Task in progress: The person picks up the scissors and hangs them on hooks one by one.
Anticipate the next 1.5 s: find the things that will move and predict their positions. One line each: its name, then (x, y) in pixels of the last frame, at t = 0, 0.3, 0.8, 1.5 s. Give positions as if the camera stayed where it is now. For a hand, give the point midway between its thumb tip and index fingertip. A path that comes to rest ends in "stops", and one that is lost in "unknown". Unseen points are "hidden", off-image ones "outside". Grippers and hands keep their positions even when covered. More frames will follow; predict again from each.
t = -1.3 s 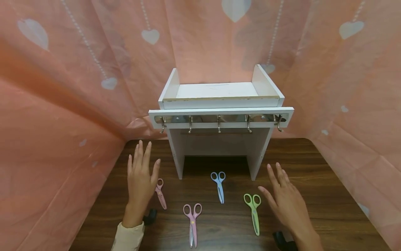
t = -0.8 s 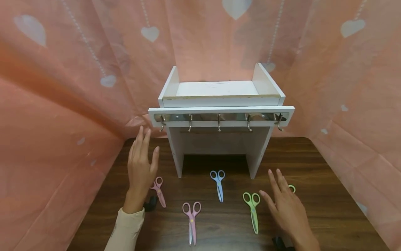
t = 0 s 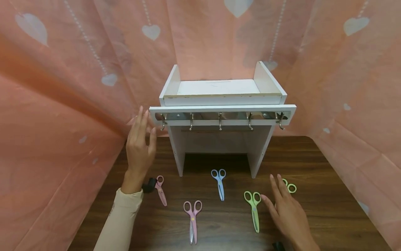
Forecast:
left hand: (155, 120) (156, 118) (158, 113) (162, 111)

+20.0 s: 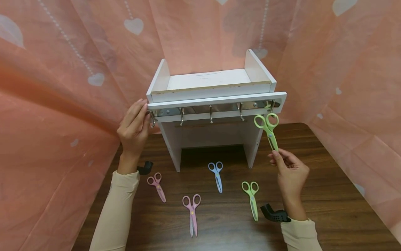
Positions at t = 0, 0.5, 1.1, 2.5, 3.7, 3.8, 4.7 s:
right hand: (278, 150) (277, 148) (274, 148) (270, 162) (266, 177) (266, 178) (266, 183)

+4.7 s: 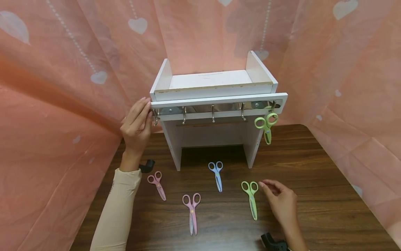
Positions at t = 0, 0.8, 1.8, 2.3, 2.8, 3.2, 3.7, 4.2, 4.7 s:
right hand: (266, 183) (264, 188) (262, 193) (259, 195) (258, 198) (257, 199) (255, 200) (256, 202) (256, 204)

